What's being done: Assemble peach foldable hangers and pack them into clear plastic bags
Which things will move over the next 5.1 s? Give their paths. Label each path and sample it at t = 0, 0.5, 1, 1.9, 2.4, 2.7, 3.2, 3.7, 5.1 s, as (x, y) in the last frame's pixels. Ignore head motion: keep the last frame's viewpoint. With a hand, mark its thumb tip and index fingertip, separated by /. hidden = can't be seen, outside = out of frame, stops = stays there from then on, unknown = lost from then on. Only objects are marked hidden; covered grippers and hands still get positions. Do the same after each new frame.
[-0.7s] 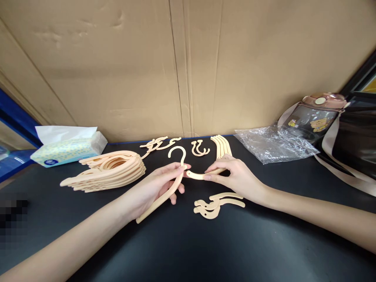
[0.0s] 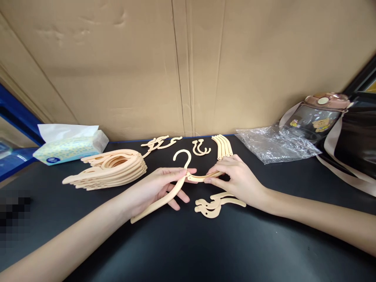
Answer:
peach hanger body with hook: (177, 186) (177, 190) (178, 190) (181, 188) (189, 174) (191, 177) (191, 178) (192, 179) (201, 183)
peach curved hanger arm: (209, 177) (209, 178) (209, 181) (211, 184) (209, 181) (212, 181) (209, 170) (206, 169) (216, 158)
left hand: (190, 172)/(197, 170) (192, 175)/(198, 176) (194, 176)/(200, 179) (196, 176)/(198, 179) (188, 184)/(183, 192) (191, 186)/(181, 194) (193, 186)/(178, 196) (194, 187)/(184, 196) (196, 191)/(195, 182)
right hand: (205, 179)/(210, 179) (206, 180)/(211, 180) (205, 182)/(211, 184) (203, 185)/(214, 189) (205, 178)/(213, 184) (209, 172)/(214, 178) (212, 169)/(213, 173) (209, 177)/(198, 171) (215, 159)/(216, 167)

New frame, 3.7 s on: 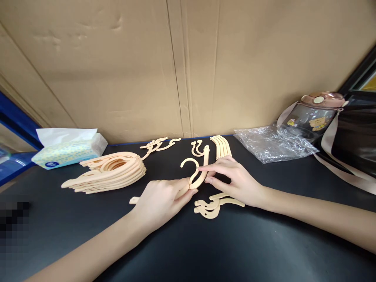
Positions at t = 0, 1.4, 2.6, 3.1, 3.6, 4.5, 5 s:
peach hanger body with hook: (191, 180) (201, 184) (206, 188) (207, 185) stops
peach curved hanger arm: (204, 170) (214, 159) (204, 162) (202, 166) (203, 168) stops
left hand: (194, 188)/(183, 197) (195, 192)/(194, 184) (192, 191)/(202, 189) (189, 187)/(198, 174) (189, 186)/(196, 175) (189, 183)/(196, 180) (191, 186)/(198, 184)
right hand: (208, 178)/(196, 172) (213, 160)/(215, 168) (211, 170)/(209, 156) (212, 168)/(207, 157) (213, 167)/(206, 160) (216, 166)/(208, 163) (213, 168)/(207, 167)

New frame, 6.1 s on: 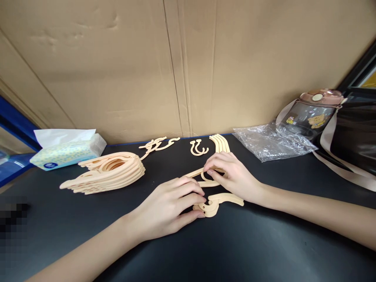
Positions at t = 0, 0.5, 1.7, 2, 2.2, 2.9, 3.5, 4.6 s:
peach notched hanger extension: (217, 197) (216, 199) (210, 194) (209, 193) (204, 183) (198, 171) (209, 185) (195, 183)
left hand: (204, 213)/(205, 208) (203, 212)/(207, 209) (192, 192)/(208, 191) (186, 190)/(204, 192) (182, 184)/(197, 191) (181, 175)/(197, 176) (198, 198)/(207, 199) (192, 184)/(190, 186)
right hand: (209, 170)/(206, 174) (208, 170)/(206, 175) (209, 171)/(205, 175) (208, 170)/(205, 173) (210, 166)/(205, 164) (213, 161)/(207, 162) (211, 163)/(202, 163) (208, 172)/(201, 171)

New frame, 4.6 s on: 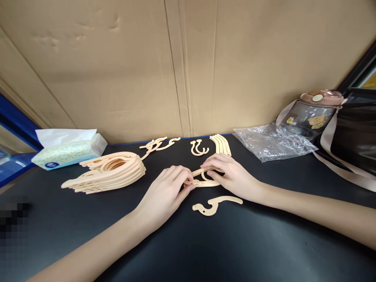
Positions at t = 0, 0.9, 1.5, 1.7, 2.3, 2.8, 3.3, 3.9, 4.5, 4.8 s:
peach notched hanger extension: (196, 183) (195, 183) (186, 174) (182, 178) (184, 181) (185, 182) (184, 186) (184, 186) hidden hidden
left hand: (193, 184)/(191, 186) (192, 186)/(192, 185) (186, 178)/(182, 182) (186, 178)/(181, 187) (190, 182)/(182, 189) (192, 185)/(183, 190) (191, 189)/(184, 191) (190, 189)/(186, 187) (191, 193)/(183, 192) (191, 192)/(183, 192)
right hand: (209, 171)/(202, 170) (204, 186)/(203, 184) (207, 184)/(208, 185) (206, 185)/(207, 184) (205, 184)/(207, 182) (205, 186)/(208, 184) (204, 188)/(208, 187) (203, 187)/(210, 186) (203, 191)/(212, 187) (203, 191)/(212, 187)

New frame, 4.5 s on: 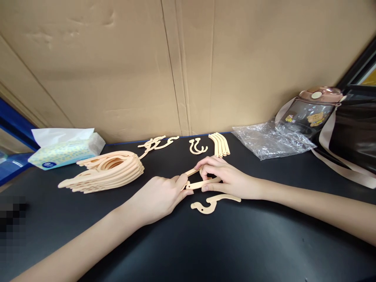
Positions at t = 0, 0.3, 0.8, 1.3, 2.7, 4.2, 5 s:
peach curved hanger arm: (193, 171) (192, 171) (193, 172) (195, 172) (196, 173) (196, 168) (198, 158)
peach notched hanger extension: hidden hidden hidden hidden (181, 193) (164, 185) (165, 168)
left hand: (189, 191)/(181, 190) (189, 191)/(181, 190) (188, 191)/(180, 192) (189, 191)/(180, 193) (191, 192)/(184, 194) (190, 191)/(185, 194) (178, 191)/(190, 191)
right hand: (201, 189)/(210, 185) (200, 189)/(210, 185) (201, 190)/(208, 185) (201, 191)/(204, 188) (200, 190)/(205, 189) (200, 179)/(198, 173) (205, 169)/(200, 166)

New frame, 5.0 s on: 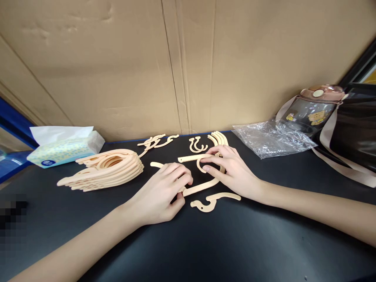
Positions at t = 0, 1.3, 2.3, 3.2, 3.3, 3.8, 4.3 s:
peach hanger body with hook: (204, 186) (200, 176) (181, 186) (176, 185) (175, 184) (176, 184) (177, 185)
peach curved hanger arm: (198, 157) (197, 163) (188, 176) (180, 170) (181, 170) (185, 171) (187, 169)
peach notched hanger extension: (164, 167) (178, 158) (192, 156) (201, 163) (200, 165) (200, 167) (205, 167)
peach notched hanger extension: (213, 199) (213, 199) (197, 206) (206, 195) (206, 195) (206, 197) (202, 202)
left hand: (178, 190)/(190, 190) (173, 169)/(176, 162) (186, 173)/(181, 150) (173, 173)/(188, 167) (171, 172)/(186, 168) (167, 175)/(186, 169) (187, 189)/(187, 183)
right hand: (205, 168)/(201, 165) (207, 166)/(199, 172) (203, 211)/(192, 182) (207, 182)/(205, 189) (207, 182)/(205, 188) (205, 193)/(203, 194) (203, 207)/(199, 206)

